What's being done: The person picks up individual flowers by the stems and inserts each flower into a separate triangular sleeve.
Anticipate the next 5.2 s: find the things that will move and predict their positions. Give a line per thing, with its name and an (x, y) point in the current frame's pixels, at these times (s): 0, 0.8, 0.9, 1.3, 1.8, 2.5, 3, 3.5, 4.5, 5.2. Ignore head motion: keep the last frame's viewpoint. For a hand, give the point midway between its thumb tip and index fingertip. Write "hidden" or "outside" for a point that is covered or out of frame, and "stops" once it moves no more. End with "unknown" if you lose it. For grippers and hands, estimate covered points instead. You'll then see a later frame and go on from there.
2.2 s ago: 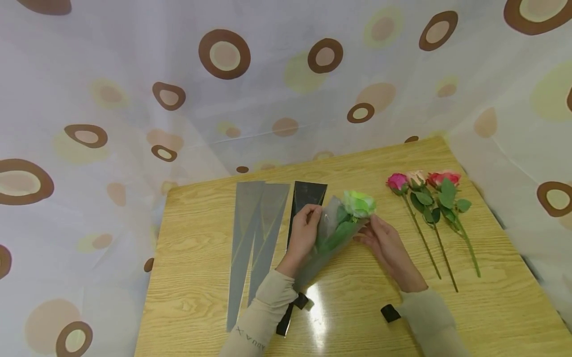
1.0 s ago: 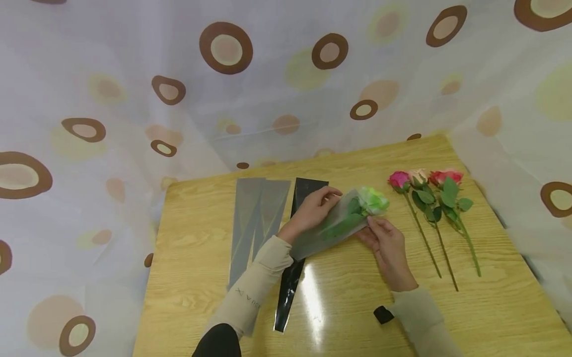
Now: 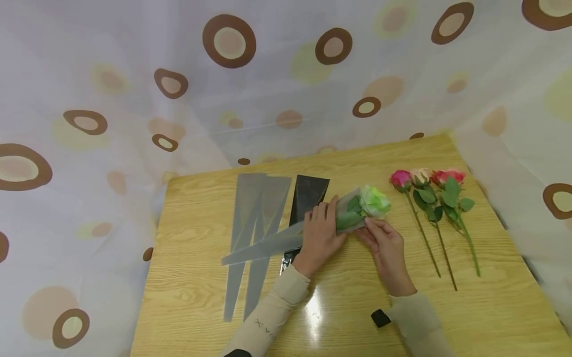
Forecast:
pale green rose: (357, 213) (358, 215) (358, 214) (356, 217) (353, 218) (351, 220) (350, 221) (347, 224) (340, 227) (340, 226)
right hand: (370, 219) (399, 209) (395, 209) (388, 212) (382, 211) (379, 214) (379, 216) (375, 219) (369, 222) (373, 218)

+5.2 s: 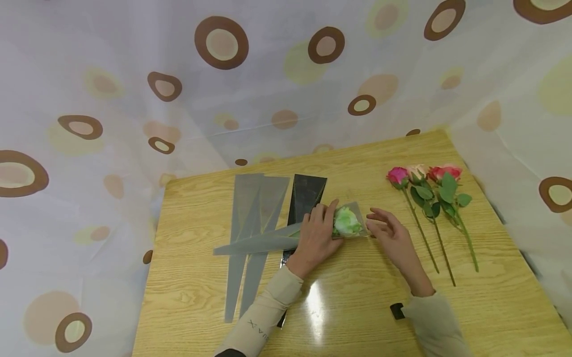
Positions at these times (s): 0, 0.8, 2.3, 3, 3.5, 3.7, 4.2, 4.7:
pale green rose: (337, 224) (336, 222) (343, 205) (342, 201) stops
grey triangular flower sleeve: (293, 236) (290, 234) (327, 249) (342, 248) stops
black triangular flower sleeve: (297, 215) (297, 215) (297, 215) (297, 215) (297, 215) (297, 215) (297, 215) (286, 237)
left hand: (345, 216) (348, 212) (343, 223) (341, 218) (335, 227) (335, 223) (339, 223) (309, 220)
right hand: (370, 216) (363, 223) (364, 193) (361, 195) (363, 193) (367, 190) (357, 197) (350, 198)

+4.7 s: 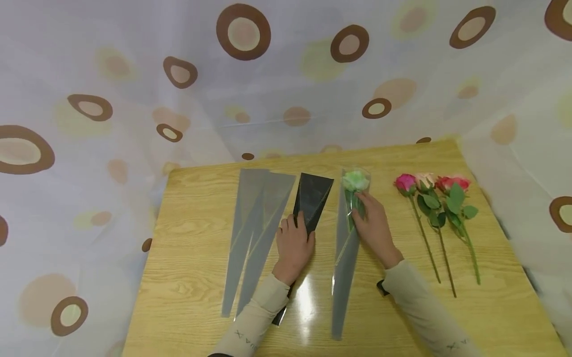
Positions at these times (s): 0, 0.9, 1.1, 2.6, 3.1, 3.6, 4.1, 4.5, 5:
black triangular flower sleeve: (299, 238) (301, 231) (300, 229) (315, 258) (316, 265) (304, 262) (304, 246) (299, 246) (292, 244)
left hand: (314, 220) (308, 222) (309, 223) (338, 203) (335, 209) (339, 212) (341, 215) (338, 223) (337, 224)
right hand: (357, 201) (320, 211) (319, 204) (344, 210) (345, 206) (339, 219) (354, 209) stops

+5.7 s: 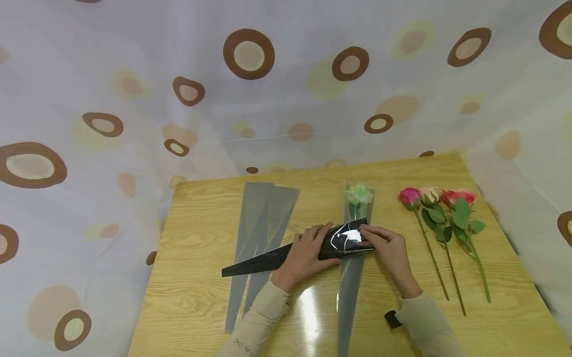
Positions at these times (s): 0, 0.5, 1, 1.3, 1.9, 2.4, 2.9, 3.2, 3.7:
right hand: (365, 226) (367, 228) (367, 231) (366, 234) (366, 234) (378, 227) (424, 228) (423, 235) unknown

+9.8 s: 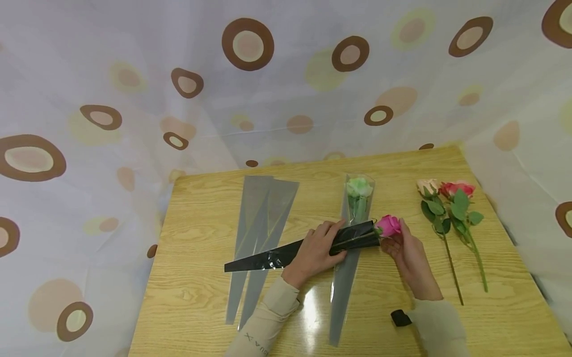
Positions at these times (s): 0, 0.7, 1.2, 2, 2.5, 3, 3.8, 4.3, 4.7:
magenta rose: (353, 238) (350, 239) (348, 243) (348, 242) (347, 242) (346, 241) (344, 243) (343, 244) (341, 247)
right hand: (395, 222) (390, 224) (388, 224) (384, 225) (383, 226) (382, 226) (382, 229) stops

